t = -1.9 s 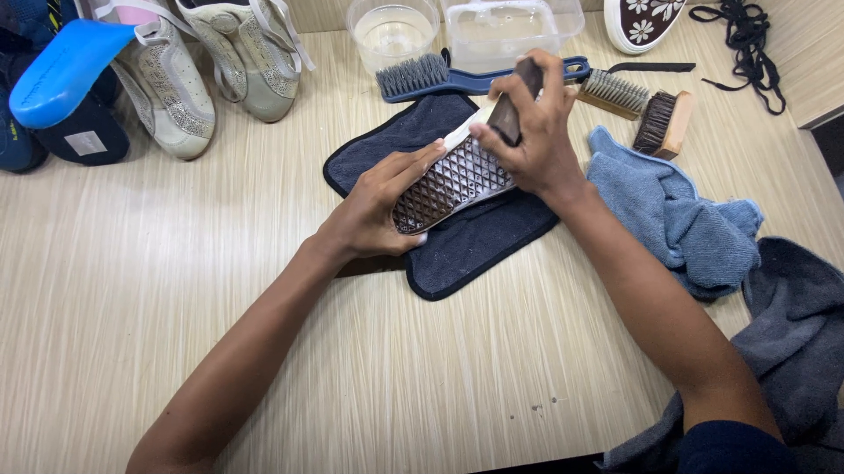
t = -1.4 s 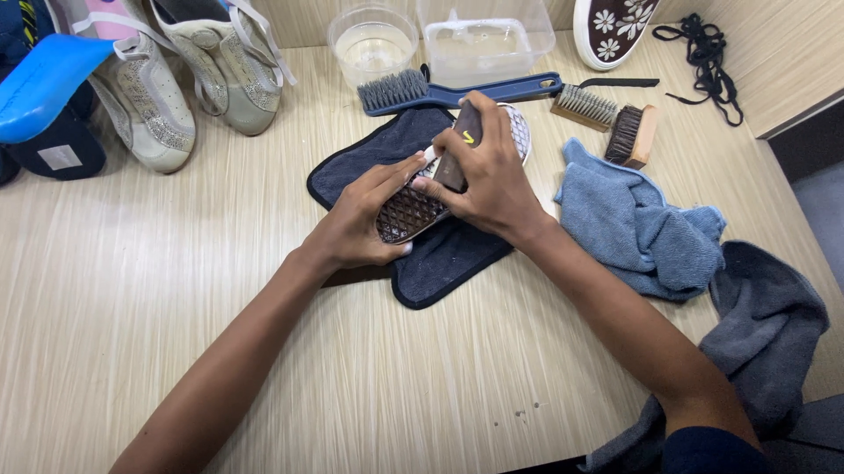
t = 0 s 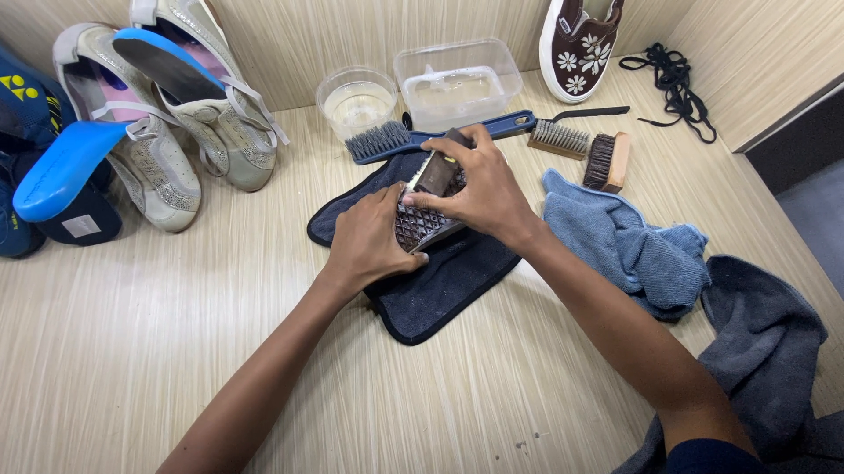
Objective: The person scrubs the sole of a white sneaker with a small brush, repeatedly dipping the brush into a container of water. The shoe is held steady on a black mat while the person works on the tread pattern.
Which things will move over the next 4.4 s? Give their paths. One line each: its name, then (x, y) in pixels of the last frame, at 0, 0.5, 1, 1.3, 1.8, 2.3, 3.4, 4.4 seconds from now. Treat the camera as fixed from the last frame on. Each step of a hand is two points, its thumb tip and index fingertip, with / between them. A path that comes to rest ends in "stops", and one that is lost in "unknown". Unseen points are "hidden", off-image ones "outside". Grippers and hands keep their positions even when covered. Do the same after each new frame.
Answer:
sneaker with brown waffle sole and white rim: (435, 217) (432, 213) (431, 212) (431, 212) (432, 213) (449, 200) (433, 216) (448, 208)
small dark brown brush with yellow logo: (443, 163) (447, 158) (449, 153) (446, 154) (433, 169) (427, 173) (428, 164) (451, 148)
right hand: (406, 202)/(424, 144) (406, 186)/(436, 139) (410, 190)/(426, 156) (407, 192)/(425, 162) (395, 203)/(407, 176) (388, 212)/(402, 180) (389, 199)/(405, 151) (424, 168)/(429, 153)

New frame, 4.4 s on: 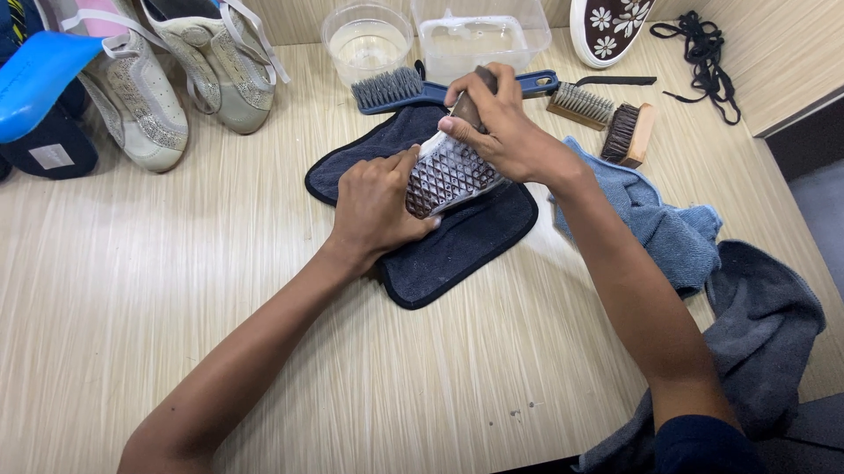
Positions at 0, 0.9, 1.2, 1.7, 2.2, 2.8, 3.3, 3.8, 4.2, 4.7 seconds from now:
sneaker with brown waffle sole and white rim: (459, 169) (465, 160) (464, 164) (453, 162) (451, 154) (439, 168) (443, 164) stops
small dark brown brush with yellow logo: (472, 100) (514, 95) (506, 87) (504, 112) (514, 118) (518, 121) (506, 97) (471, 6) (468, 20) (487, 4)
left hand: (440, 221)/(416, 148) (439, 222)/(416, 148) (440, 223)/(417, 149) (438, 216)/(414, 146) (440, 213)/(409, 143) (408, 240)/(410, 149) (404, 233)/(413, 144) (400, 233)/(413, 143) (402, 234)/(414, 144) (409, 225)/(401, 146)
right hand: (441, 120)/(446, 105) (491, 101)/(494, 97) (470, 103)/(480, 86) (474, 123)/(489, 116) (490, 136)/(499, 122) (495, 126)/(506, 109) (493, 129)/(519, 113) (466, 29)/outside (464, 47)/(472, 7) (458, 20)/outside

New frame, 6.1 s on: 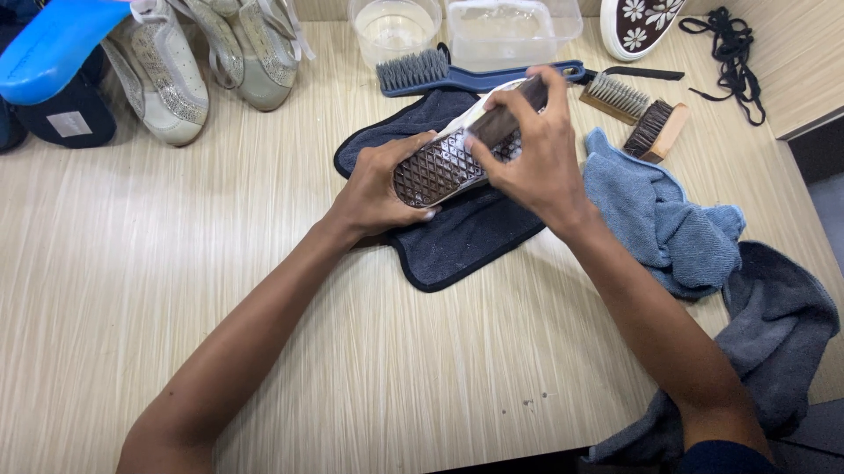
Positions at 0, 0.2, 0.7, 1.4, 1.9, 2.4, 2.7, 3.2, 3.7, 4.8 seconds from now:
small dark brown brush with yellow logo: (508, 113) (522, 119) (481, 172) (491, 167) (542, 122) (486, 176) (492, 168) (533, 131) (487, 182) (488, 181)
right hand: (468, 150)/(483, 115) (485, 153)/(504, 119) (448, 200)/(465, 164) (470, 189)/(484, 168) (497, 150)/(516, 137) (465, 196)/(477, 171) (466, 195)/(477, 168) (496, 158)/(516, 134) (463, 205)/(471, 174) (467, 200)/(477, 167)

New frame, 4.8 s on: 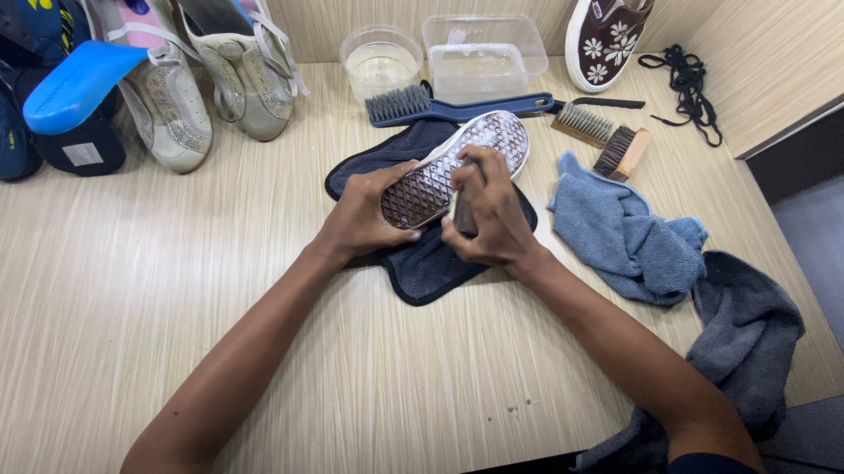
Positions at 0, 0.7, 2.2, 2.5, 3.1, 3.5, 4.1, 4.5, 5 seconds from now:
small dark brown brush with yellow logo: (468, 198) (479, 170) (522, 144) (541, 139) (525, 142) (506, 149) (476, 34) (474, 44) (462, 105)
left hand: (423, 233)/(418, 161) (425, 232)/(421, 160) (424, 231)/(422, 160) (424, 230)/(421, 161) (426, 229)/(422, 158) (430, 229)/(422, 161) (430, 224)/(419, 156) (431, 224)/(418, 155) (437, 223)/(423, 156)
right hand: (449, 215)/(457, 185) (450, 196)/(462, 168) (491, 160)/(513, 138) (512, 147)/(535, 128) (496, 146)/(522, 130) (468, 154)/(512, 129) (449, 32)/outside (447, 33)/(505, 13) (432, 108)/(475, 87)

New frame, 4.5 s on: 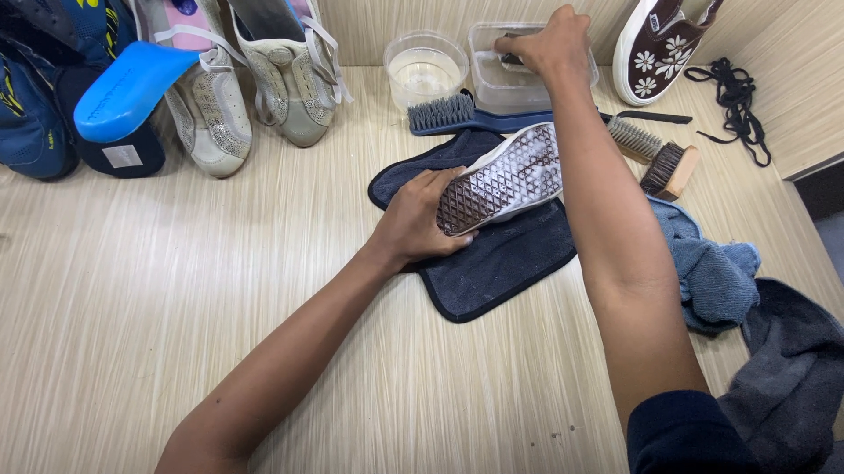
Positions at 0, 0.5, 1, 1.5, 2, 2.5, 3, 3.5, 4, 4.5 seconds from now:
sneaker with brown waffle sole and white rim: (504, 179) (503, 191) (490, 202) (492, 201) (517, 185) (493, 204) (495, 199) (511, 189) (497, 200) (500, 195)
small dark brown brush with yellow logo: (521, 53) (519, 120) (521, 146) (524, 148) (489, 169) (532, 146) (521, 152) (491, 174) (543, 133) (519, 184)
left hand: (475, 238)/(465, 167) (481, 237)/(469, 168) (488, 260)/(481, 192) (481, 260)/(473, 187) (480, 258)/(467, 202) (482, 262)/(471, 188) (483, 264)/(468, 197) (481, 262)/(466, 204) (480, 258)/(472, 188) (495, 254)/(471, 178)
right hand: (495, 41)/(556, 22) (487, 122)/(534, 102) (467, 164)/(500, 151) (483, 165)/(510, 144) (453, 181)/(482, 161) (484, 161)/(509, 145) (485, 171)/(503, 150) (467, 194)/(478, 176) (491, 154)/(514, 147) (507, 207)/(509, 190)

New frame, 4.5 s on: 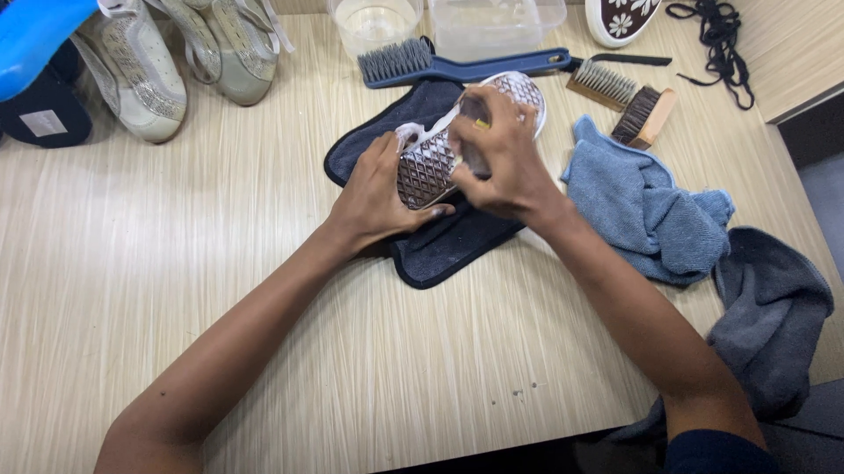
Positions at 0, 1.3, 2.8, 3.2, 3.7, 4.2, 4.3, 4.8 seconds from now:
sneaker with brown waffle sole and white rim: (455, 147) (464, 133) (458, 125) (457, 136) (493, 114) (468, 135) (487, 121) (474, 135)
small dark brown brush with yellow logo: (475, 134) (581, 89) (461, 164) (487, 125) (446, 123) (469, 119) (425, 159) (455, 124)
left hand: (452, 212)/(424, 130) (432, 196)/(422, 121) (449, 203)/(416, 147) (441, 212)/(425, 138) (445, 197)/(424, 141) (448, 201)/(423, 140) (438, 200)/(419, 148) (438, 197)/(422, 150)
right hand: (461, 160)/(465, 142) (596, 81)/(569, 59) (444, 182)/(455, 157) (452, 165)/(465, 137) (427, 157)/(440, 134) (434, 155)/(445, 137) (416, 186)/(423, 161) (426, 163)/(434, 131)

